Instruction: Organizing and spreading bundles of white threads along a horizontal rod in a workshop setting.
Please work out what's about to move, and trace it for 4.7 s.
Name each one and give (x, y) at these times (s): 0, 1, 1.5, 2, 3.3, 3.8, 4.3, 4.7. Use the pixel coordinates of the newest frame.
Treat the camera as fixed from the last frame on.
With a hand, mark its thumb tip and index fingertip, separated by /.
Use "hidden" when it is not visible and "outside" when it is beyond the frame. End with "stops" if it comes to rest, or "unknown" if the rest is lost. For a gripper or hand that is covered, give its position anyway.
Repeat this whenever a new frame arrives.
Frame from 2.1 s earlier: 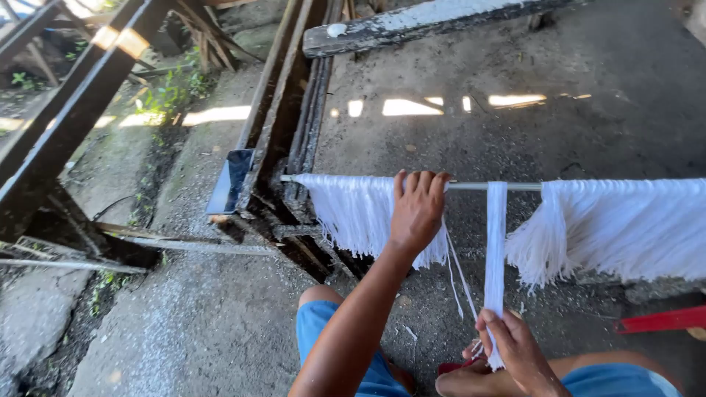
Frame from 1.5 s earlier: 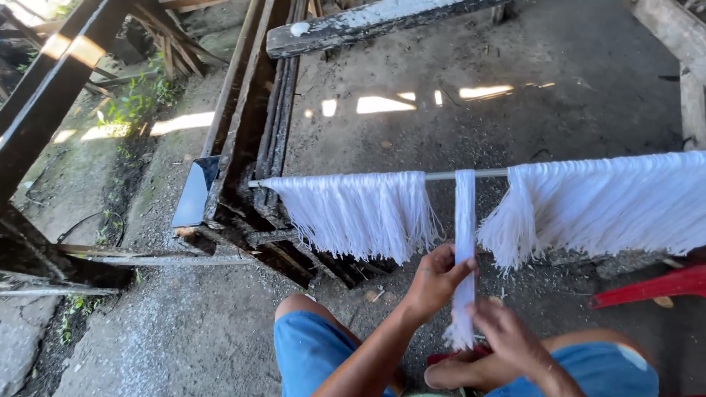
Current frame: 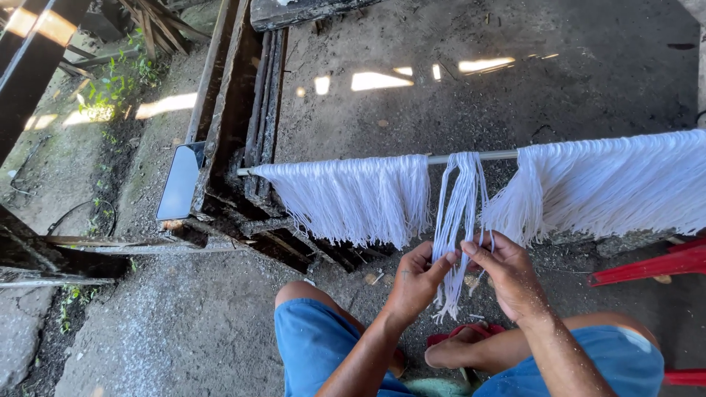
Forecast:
small white thread bundle: (458, 226) (457, 230) (457, 228) (463, 219) (559, 211) hidden hidden hidden
small white thread bundle: hidden hidden hidden hidden hidden (419, 192) (465, 196) (454, 223)
left hand: (456, 255)/(454, 260) (469, 265)/(459, 266) (471, 270)/(460, 269) (445, 260)/(440, 263) (398, 223)/(401, 222) (413, 166)/(418, 155) (422, 170)/(419, 156) (417, 173)/(414, 153)
right hand: (465, 246)/(464, 246) (467, 253)/(469, 256) (464, 250)/(461, 244) (482, 248)/(478, 237) (586, 274)/(595, 278) (429, 178)/(431, 165) (471, 170)/(464, 163) (437, 251)/(431, 273)

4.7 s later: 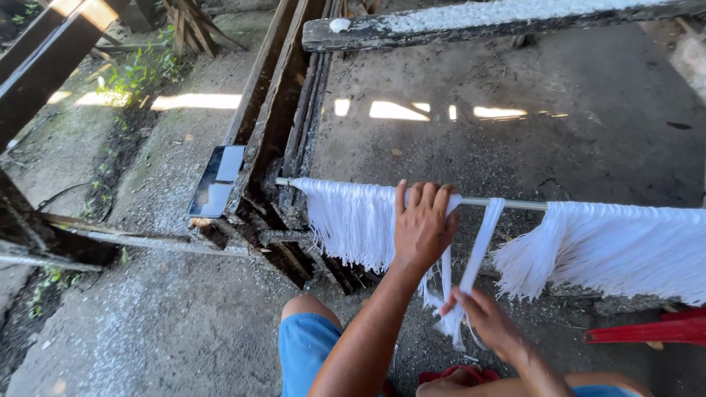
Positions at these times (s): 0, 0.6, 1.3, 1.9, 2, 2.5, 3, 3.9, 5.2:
small white thread bundle: (474, 265) (491, 281) (480, 273) (472, 276) (473, 277) (475, 272) (484, 266) (476, 269) (494, 265)
left hand: (450, 212)/(450, 192) (470, 229)/(466, 206) (483, 290)/(478, 287) (482, 311)/(482, 316) (475, 307)/(475, 310) (460, 296)/(458, 298) (482, 287)/(481, 283) (463, 298)/(462, 304) (453, 269)/(459, 276)
right hand: (455, 290)/(445, 312) (482, 339)/(470, 363) (504, 280)/(503, 283) (489, 300)/(495, 305) (496, 300)/(501, 299) (485, 289)/(481, 280) (482, 289)/(475, 280) (465, 285)/(465, 287) (493, 272)/(489, 272)

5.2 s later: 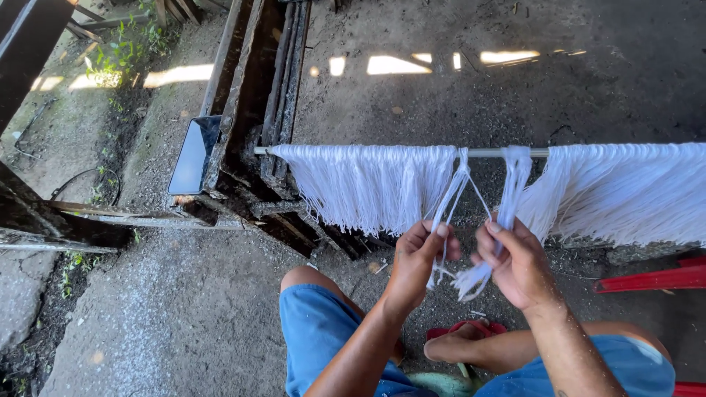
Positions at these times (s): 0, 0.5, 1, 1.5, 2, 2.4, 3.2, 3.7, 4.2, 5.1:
small white thread bundle: hidden hidden hidden hidden hidden hidden hidden hidden (443, 181) (479, 231)
left hand: (447, 226)/(453, 233) (460, 250)/(463, 255) (472, 255)/(469, 256) (449, 264)/(447, 274) (459, 241)/(455, 252) (465, 243)/(463, 251) (454, 309)/(452, 325) (409, 189)/(408, 186) (441, 162)/(437, 145) (447, 163)/(442, 142)
right hand: (490, 226)/(486, 226) (463, 238)/(462, 235) (475, 243)/(473, 241) (488, 231)/(490, 236) (477, 258)/(475, 262) (474, 258)/(475, 265) (468, 260)/(456, 275) (592, 294)/(590, 285) (445, 169)/(446, 161) (464, 274)/(451, 282)

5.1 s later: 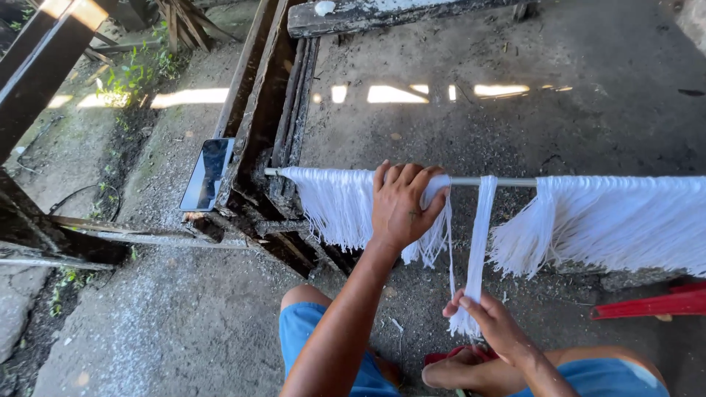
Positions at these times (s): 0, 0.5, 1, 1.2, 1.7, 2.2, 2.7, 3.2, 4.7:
small white thread bundle: (477, 256) (476, 272) (477, 259) (479, 260) (476, 260) (462, 262) (473, 256) (474, 251) (498, 254)
left hand: (447, 191)/(441, 171) (469, 244)/(478, 236) (495, 298)/(483, 290) (491, 298)/(488, 286) (477, 291)/(479, 278) (469, 297)/(461, 303) (459, 283)/(461, 300) (437, 281)/(441, 283) (456, 306)/(458, 303)
right hand: (463, 298)/(450, 306) (468, 326)/(451, 339) (489, 285)/(484, 284) (488, 286)/(488, 289) (491, 282)/(488, 281) (502, 265)/(488, 267) (487, 275)/(479, 270) (495, 274)/(482, 268) (491, 278)/(499, 302)

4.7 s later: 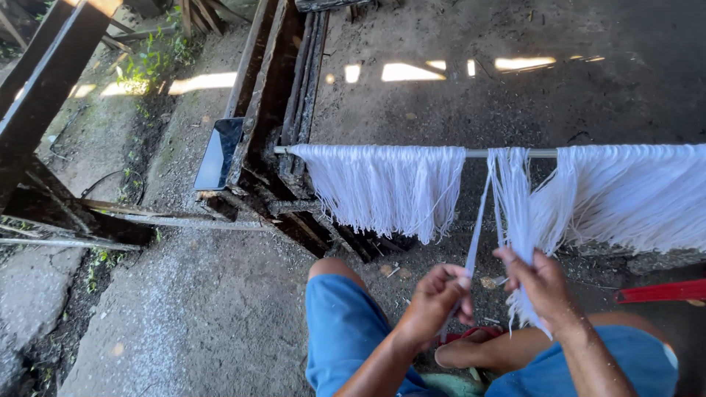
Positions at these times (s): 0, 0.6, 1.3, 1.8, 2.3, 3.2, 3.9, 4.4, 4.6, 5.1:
small white thread bundle: hidden hidden (485, 191) (479, 215) (486, 242) (486, 241) (488, 234) (483, 234) stops
left hand: (466, 281)/(468, 278) (419, 186)/(417, 181) (450, 157)/(446, 148) (447, 167)/(439, 147) (475, 206)/(471, 185) (491, 269)/(493, 277) (460, 253)/(461, 250) (473, 260)/(474, 268) (486, 263)/(485, 266) (481, 261)/(481, 269)
right hand: (504, 254)/(512, 279) (587, 291)/(600, 281) (506, 162)/(507, 155) (468, 216)/(455, 233) (473, 279)/(462, 290) (493, 257)/(486, 258) (508, 255)/(510, 254) (485, 274)/(479, 270) (483, 281)/(473, 259) (481, 287)/(469, 273)

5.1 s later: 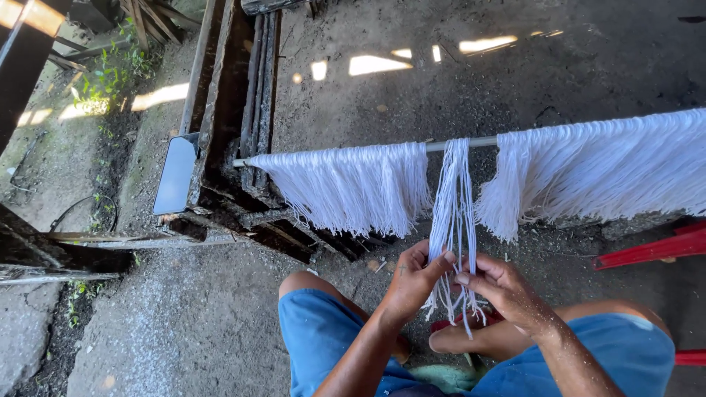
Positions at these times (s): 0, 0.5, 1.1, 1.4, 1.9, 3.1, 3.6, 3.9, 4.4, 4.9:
small white thread bundle: (452, 226) (458, 224) (455, 220) (454, 224) (453, 224) (452, 218) (455, 218) (458, 212) (456, 220) (461, 216)
left hand: (453, 253)/(455, 261) (465, 252)/(455, 260) (461, 250)/(454, 255) (449, 247)/(451, 258) (458, 255)/(453, 260) (439, 261)/(434, 267) (430, 252)/(431, 260) (416, 252)/(422, 254) (443, 269)/(442, 273) (431, 267)/(432, 279)
right hand: (458, 277)/(446, 264) (466, 257)/(460, 259) (466, 235)/(467, 241) (443, 237)/(442, 238) (449, 237)/(451, 241) (485, 231)/(475, 228) (467, 237)/(458, 237) (494, 224)/(482, 223) (452, 247)/(450, 245) (488, 236)/(480, 226)

